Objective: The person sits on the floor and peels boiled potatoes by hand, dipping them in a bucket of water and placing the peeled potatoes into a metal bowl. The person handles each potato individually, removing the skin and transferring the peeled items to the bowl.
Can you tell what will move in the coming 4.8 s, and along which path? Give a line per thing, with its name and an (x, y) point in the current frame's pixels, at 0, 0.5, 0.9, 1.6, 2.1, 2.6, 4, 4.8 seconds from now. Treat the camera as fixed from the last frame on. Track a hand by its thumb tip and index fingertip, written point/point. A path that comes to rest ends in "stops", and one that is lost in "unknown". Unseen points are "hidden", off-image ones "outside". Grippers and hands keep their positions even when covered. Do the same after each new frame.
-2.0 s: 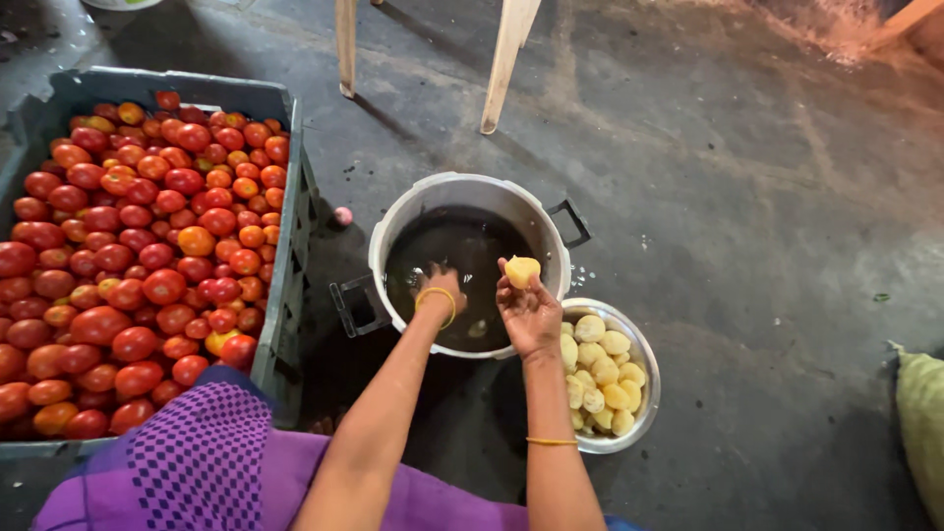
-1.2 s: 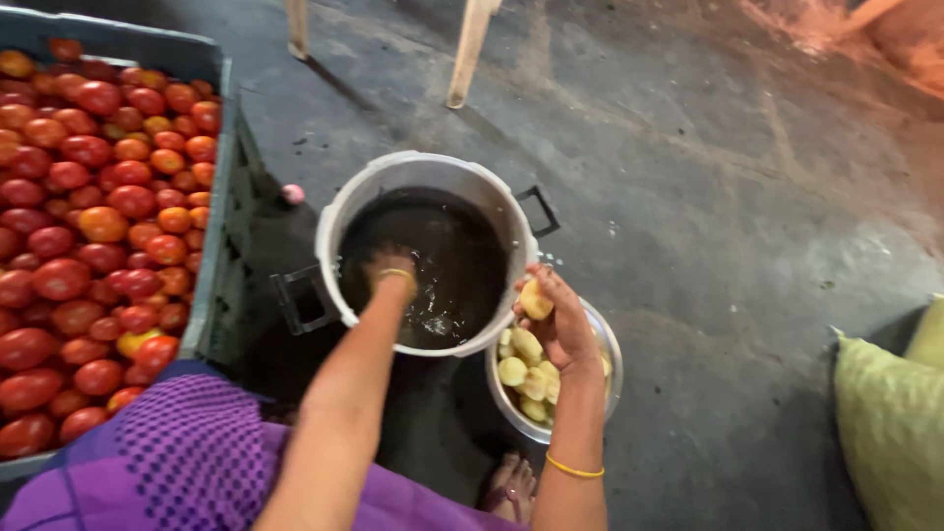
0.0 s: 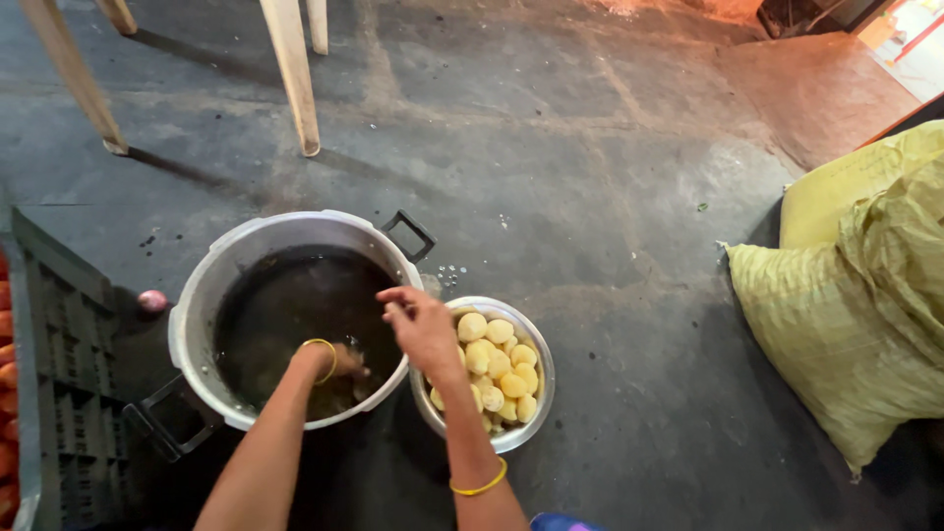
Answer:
left hand: (362, 376)/(357, 369) (265, 359)/(267, 351) (340, 376)/(346, 374) (311, 339)/(313, 338) (309, 357)/(307, 357) (333, 401)/(325, 398) (329, 396)/(328, 388) (327, 348)/(325, 336)
right hand: (392, 307)/(386, 299) (356, 327)/(356, 327) (347, 388)/(346, 392) (324, 302)/(328, 303) (344, 366)/(347, 368) (360, 391)/(359, 389) (337, 399)/(345, 390) (331, 343)/(333, 323)

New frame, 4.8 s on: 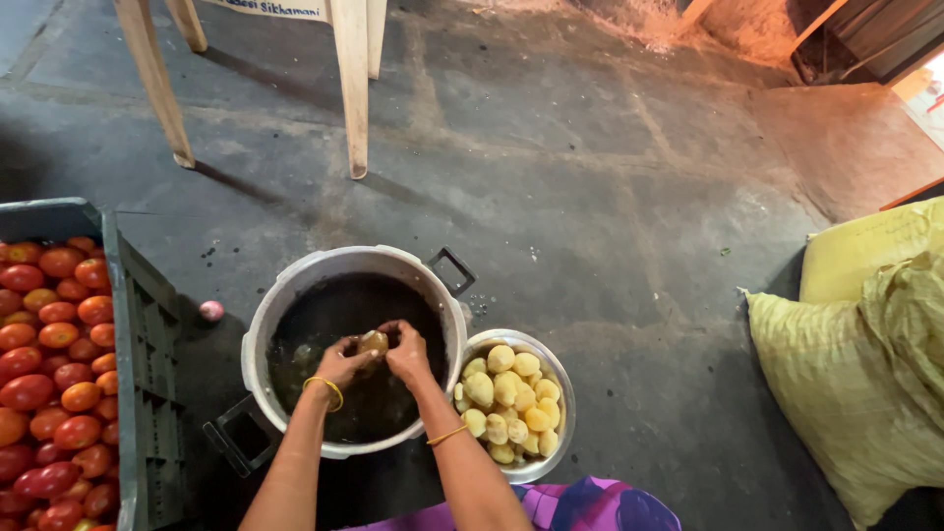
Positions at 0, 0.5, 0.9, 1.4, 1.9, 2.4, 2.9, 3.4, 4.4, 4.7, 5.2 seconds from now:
oval boiled potato: (372, 344) (354, 334) (360, 334) (361, 328) (355, 328) (366, 327) (372, 330) (369, 317) (358, 331) (347, 332) (355, 332)
left hand: (373, 352)/(369, 340) (361, 337)/(354, 324) (363, 340)/(358, 326) (347, 328)/(355, 320) (343, 325)/(363, 322) (374, 342)/(361, 323) (378, 348)/(369, 329) (364, 333)/(363, 315) (352, 339)/(343, 315) (332, 324)/(337, 313) (334, 331)/(347, 311)
right hand: (379, 349)/(382, 330) (367, 334)/(375, 328) (377, 331)/(379, 329) (381, 327)/(385, 327) (382, 333)/(384, 332) (387, 316)/(384, 312) (387, 315)/(387, 312) (390, 318)/(384, 318) (382, 325)/(380, 323) (373, 326)/(364, 325) (386, 322)/(373, 319)

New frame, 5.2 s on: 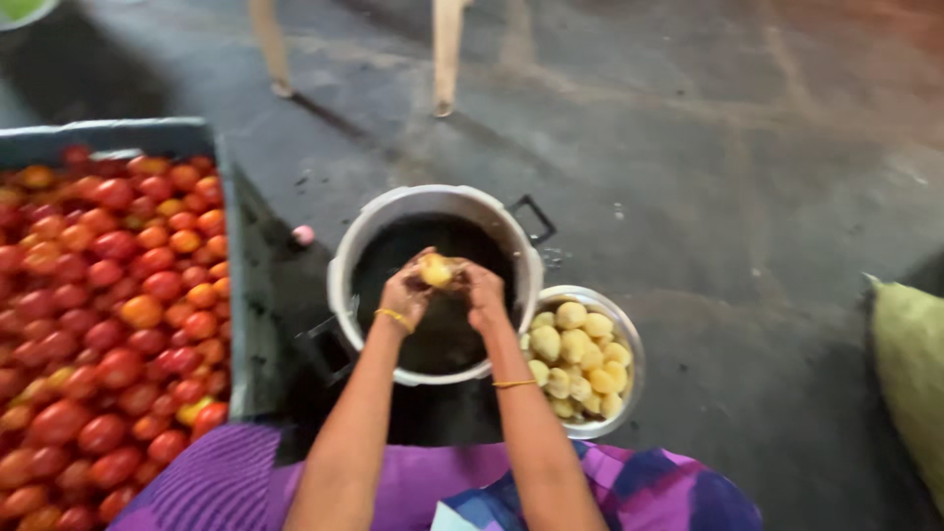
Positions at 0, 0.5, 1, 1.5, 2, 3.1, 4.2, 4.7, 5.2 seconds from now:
left hand: (416, 267)/(429, 251) (417, 267)/(427, 247) (417, 265)/(423, 256) (413, 262)/(426, 258) (400, 248)/(425, 256) (404, 247)/(442, 259) (419, 251)/(429, 257) stops
right hand: (465, 266)/(453, 262) (467, 269)/(458, 262) (437, 279)/(438, 268) (447, 269)/(445, 265) (462, 263)/(453, 260) (463, 258)/(467, 256) (441, 267)/(443, 262) (435, 269)/(436, 254) (444, 264)/(442, 261)

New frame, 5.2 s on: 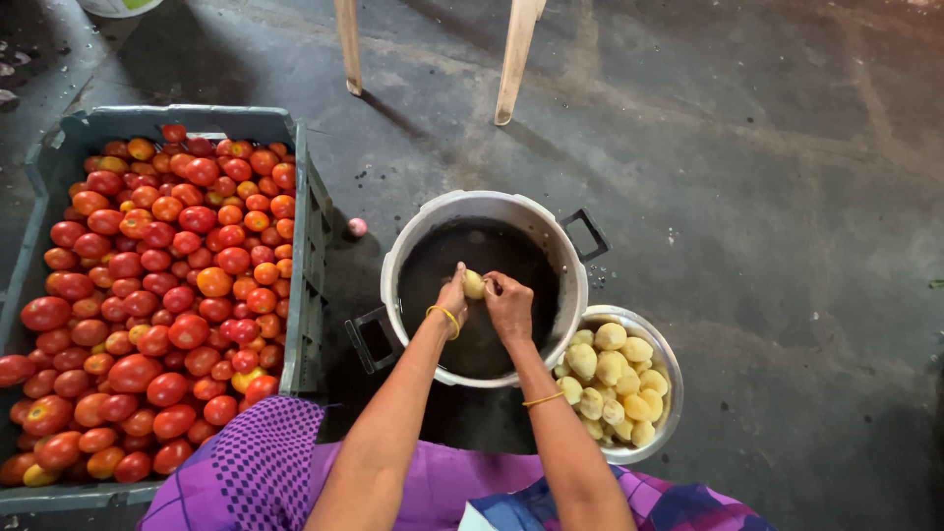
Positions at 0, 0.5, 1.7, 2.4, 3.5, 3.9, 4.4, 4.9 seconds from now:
left hand: (459, 262)/(475, 278) (444, 262)/(463, 275) (460, 262)/(463, 273) (457, 262)/(473, 263) (465, 256)/(475, 261) (472, 260)/(481, 266) (439, 257)/(471, 262) (452, 259)/(474, 270)

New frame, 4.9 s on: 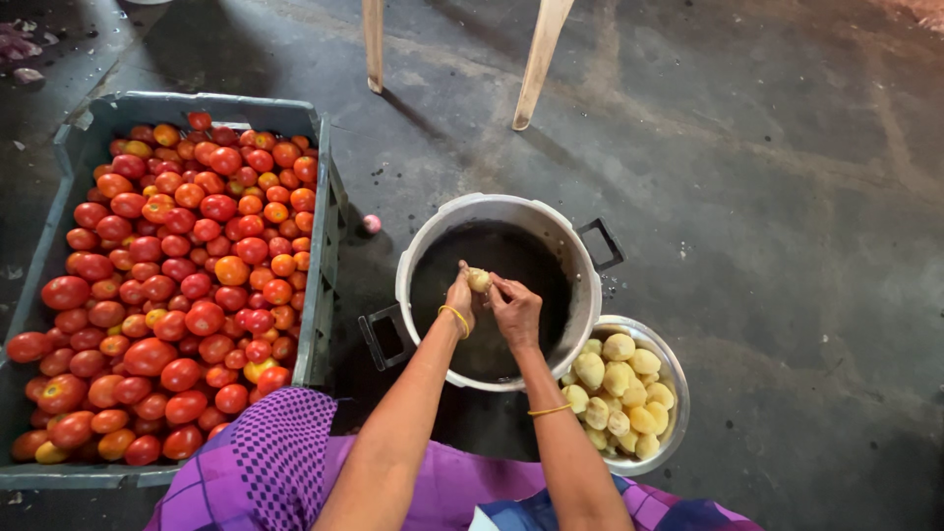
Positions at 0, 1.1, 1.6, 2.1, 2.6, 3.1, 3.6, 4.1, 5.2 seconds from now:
oval boiled potato: (478, 280) (473, 289) (478, 294) (468, 289) (465, 292) (460, 296) (478, 290) (488, 290) (517, 287)
left hand: (461, 264)/(483, 276) (460, 264)/(478, 281) (461, 264)/(475, 285) (453, 265)/(459, 288) (454, 267)/(457, 285) (433, 267)/(455, 287) (457, 265)/(459, 282) (473, 265)/(473, 276) (487, 265)/(496, 282)
right hand: (491, 285)/(492, 273) (479, 294)/(483, 283) (494, 289)/(492, 281) (478, 296)/(483, 290) (473, 300)/(479, 298) (500, 358)/(496, 348) (498, 282)/(491, 275) (501, 285)/(492, 281) (537, 272)/(508, 272)

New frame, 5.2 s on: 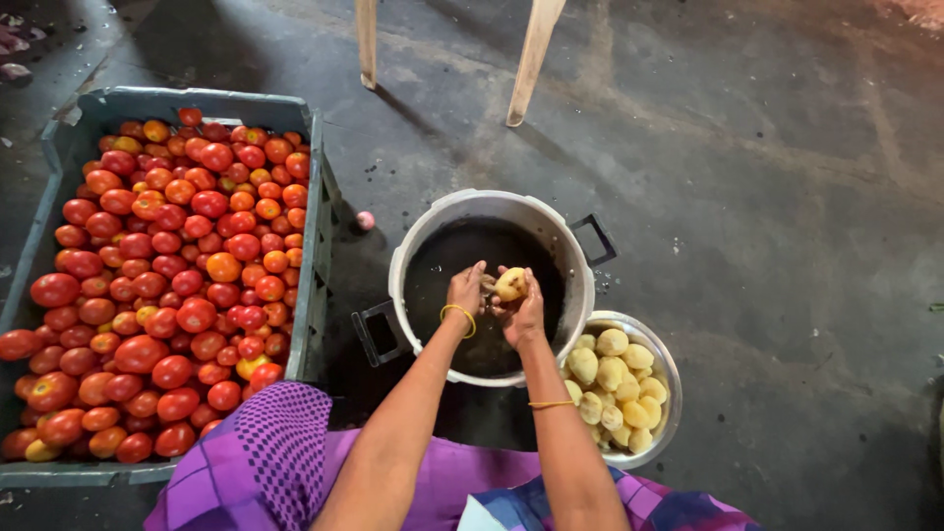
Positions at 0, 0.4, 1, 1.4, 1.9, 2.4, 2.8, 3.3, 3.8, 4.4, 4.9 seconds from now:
oval boiled potato: (510, 283) (520, 280) (488, 279) (496, 277) (499, 284) (488, 275) (484, 275) (498, 283) (479, 276) (474, 267) (477, 267)
left hand: (481, 262)/(489, 279) (483, 320)/(479, 302) (481, 266)/(490, 270) (491, 273)/(500, 263) (495, 279)/(505, 273) (474, 264)/(490, 268) (470, 264)/(485, 265) (488, 274)/(500, 272) (464, 261)/(482, 270) (461, 261)/(474, 253) (467, 265)/(469, 251)
right hand: (530, 269)/(502, 269) (546, 270)/(510, 265) (504, 279)/(502, 278) (497, 281)/(506, 273) (505, 283)/(509, 278) (515, 284)/(507, 273) (502, 279)/(499, 276) (505, 283)/(510, 285) (510, 288)/(508, 283) (505, 301)/(503, 285) (505, 275)/(505, 267)

